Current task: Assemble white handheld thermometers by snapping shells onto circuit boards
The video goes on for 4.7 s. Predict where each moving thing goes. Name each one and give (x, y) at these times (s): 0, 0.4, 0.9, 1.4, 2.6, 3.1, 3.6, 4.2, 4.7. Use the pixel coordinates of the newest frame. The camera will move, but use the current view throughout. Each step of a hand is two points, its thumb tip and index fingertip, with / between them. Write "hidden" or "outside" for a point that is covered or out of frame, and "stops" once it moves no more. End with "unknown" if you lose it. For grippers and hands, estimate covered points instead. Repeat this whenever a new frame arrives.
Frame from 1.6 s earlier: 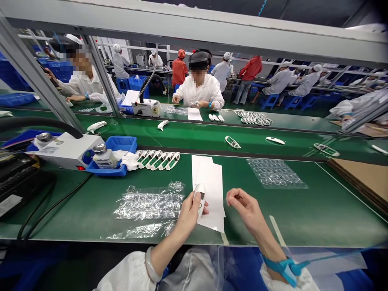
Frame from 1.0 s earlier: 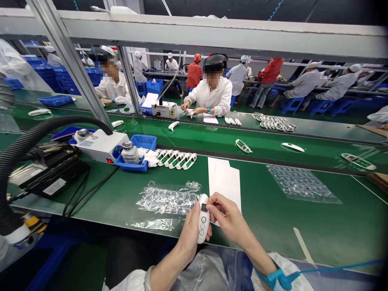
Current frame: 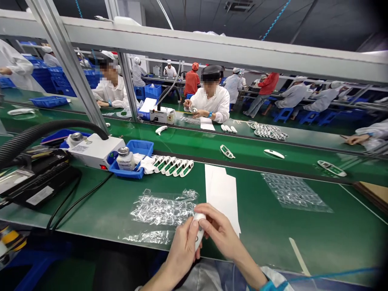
white handheld thermometer: (198, 230) (205, 157) (179, 133) stops
thermometer body with green circuit board: (227, 152) (227, 152) (215, 145) (172, 195) (173, 198) (164, 200) (155, 201) (64, 246) (27, 263)
white thermometer front shell: (275, 154) (275, 154) (275, 154) (275, 154) (275, 154) (236, 143) (194, 179) (68, 239) (58, 249)
left hand: (198, 218)/(204, 234) (178, 200)/(181, 192) (176, 196)/(181, 195) (190, 204)/(190, 192) (181, 206)/(181, 208) unknown
right hand: (202, 220)/(195, 213) (210, 154)/(210, 152) (222, 152)/(221, 150) (193, 189)/(186, 192) (201, 179)/(199, 176) (233, 149)/(235, 145) (202, 167)/(201, 171) (152, 186)/(154, 191) (150, 187)/(152, 191)

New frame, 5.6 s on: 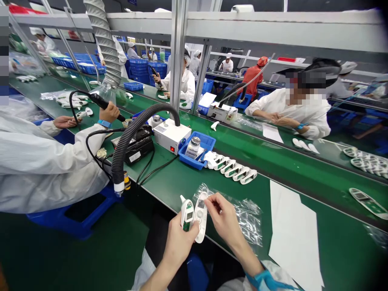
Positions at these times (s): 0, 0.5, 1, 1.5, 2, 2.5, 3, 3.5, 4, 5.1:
thermometer body with green circuit board: (187, 216) (187, 215) (173, 220) (119, 213) (115, 219) (110, 224) (126, 234) (139, 235) (163, 231) (266, 261)
white thermometer front shell: (201, 217) (203, 216) (183, 221) (131, 223) (97, 219) (88, 225) (133, 244) (143, 243) (158, 232) (335, 282)
small clear display lens: (202, 203) (202, 203) (189, 206) (154, 207) (125, 205) (118, 208) (159, 220) (164, 221) hidden hidden
left hand: (197, 221)/(196, 221) (197, 220)/(196, 221) (187, 224)/(185, 225) (110, 200)/(127, 204) (109, 205)/(124, 212) (101, 211)/(121, 211) (120, 219)/(136, 216) (143, 222)/(151, 220) (168, 225)/(168, 217) (277, 269)/(263, 259)
right hand: (207, 200)/(209, 208) (206, 202)/(208, 208) (187, 211)/(194, 211) (155, 205)/(152, 209) (127, 199)/(124, 211) (121, 202)/(118, 216) (165, 223)/(153, 228) (167, 231)/(157, 230) (164, 241)/(162, 223) (287, 256)/(272, 243)

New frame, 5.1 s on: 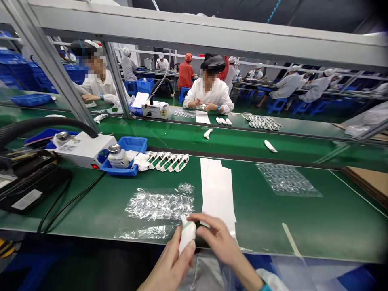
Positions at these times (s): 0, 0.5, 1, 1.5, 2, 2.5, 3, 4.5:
thermometer body with green circuit board: (187, 237) (219, 200) (213, 212) (185, 224) (176, 225) (180, 214) (211, 130) (131, 134)
white thermometer front shell: (192, 237) (223, 200) (215, 211) (186, 224) (177, 225) (180, 213) (211, 130) (131, 133)
thermometer body with green circuit board: (182, 163) (182, 163) (182, 163) (182, 163) (182, 163) (182, 163) (184, 162) (149, 191)
white thermometer front shell: (270, 146) (270, 146) (270, 146) (270, 146) (270, 146) (270, 146) (270, 146) (218, 141)
left hand: (191, 240)/(191, 234) (214, 207)/(211, 212) (199, 197)/(211, 217) (188, 203)/(202, 223) (189, 205)/(199, 222) (188, 203)/(196, 219) (182, 167)/(185, 163) (153, 188)/(155, 190)
right hand: (198, 223)/(192, 217) (218, 198)/(216, 200) (219, 203)/(220, 210) (199, 205)/(200, 214) (195, 206)/(197, 214) (195, 205)/(189, 203) (206, 143)/(207, 142) (219, 142)/(223, 144)

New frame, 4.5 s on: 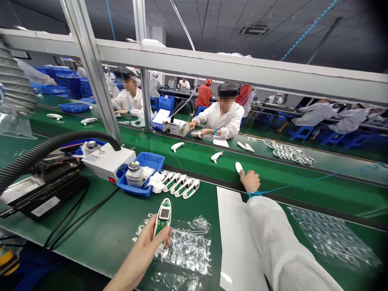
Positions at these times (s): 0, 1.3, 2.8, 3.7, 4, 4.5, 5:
thermometer body with green circuit board: (162, 222) (125, 275) (153, 288) (159, 269) (157, 271) (151, 271) (127, 289)
white thermometer front shell: (240, 170) (127, 288) outside (174, 284) (170, 285) (163, 284) outside
small clear display lens: hidden hidden (204, 234) (182, 254) (179, 255) (173, 252) (155, 265)
left hand: (170, 223)/(170, 223) (140, 272)/(140, 280) outside/(174, 280) (176, 274)/(172, 276) (173, 276)/(169, 278) (168, 274)/(163, 277) (147, 289)/outside
right hand: (241, 171)/(245, 173) (180, 242)/(176, 237) (206, 235)/(205, 240) (189, 254)/(189, 264) (186, 251)/(186, 260) (178, 249)/(179, 257) (150, 271)/(164, 264)

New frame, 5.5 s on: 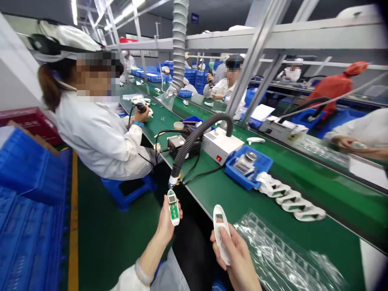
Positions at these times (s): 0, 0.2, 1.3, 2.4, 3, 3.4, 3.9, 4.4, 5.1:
thermometer body with green circuit board: (173, 208) (163, 203) (161, 222) (219, 249) outside hidden outside outside outside
white thermometer front shell: (222, 234) (185, 216) (178, 227) (227, 252) outside hidden outside outside outside
small clear display lens: (219, 218) (186, 205) (182, 212) hidden hidden hidden hidden hidden hidden
left hand: (170, 194)/(181, 202) (161, 190)/(171, 197) (161, 206)/(173, 210) (219, 241)/(217, 232) outside/(270, 280) unknown
right hand: (220, 226)/(212, 226) (190, 202)/(183, 208) (188, 215)/(176, 221) (216, 259)/(212, 234) outside/(263, 267) outside outside outside outside

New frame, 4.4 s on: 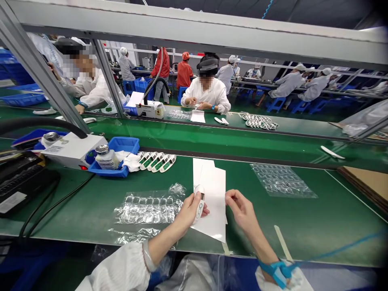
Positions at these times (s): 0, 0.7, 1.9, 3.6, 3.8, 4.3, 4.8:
thermometer body with green circuit board: (198, 205) (160, 235) (150, 196) (204, 145) stops
white thermometer front shell: (199, 205) (161, 235) (150, 195) (204, 144) stops
left hand: (201, 191)/(206, 203) (181, 199)/(196, 222) (160, 201)/(168, 199) (204, 260)/(205, 256) (205, 259)/(207, 258) outside/(257, 282) (239, 272)/(246, 280)
right hand: (224, 197)/(225, 202) (192, 205)/(194, 213) (182, 181)/(180, 184) (236, 262)/(242, 270) (256, 268)/(260, 274) outside/(295, 288) outside

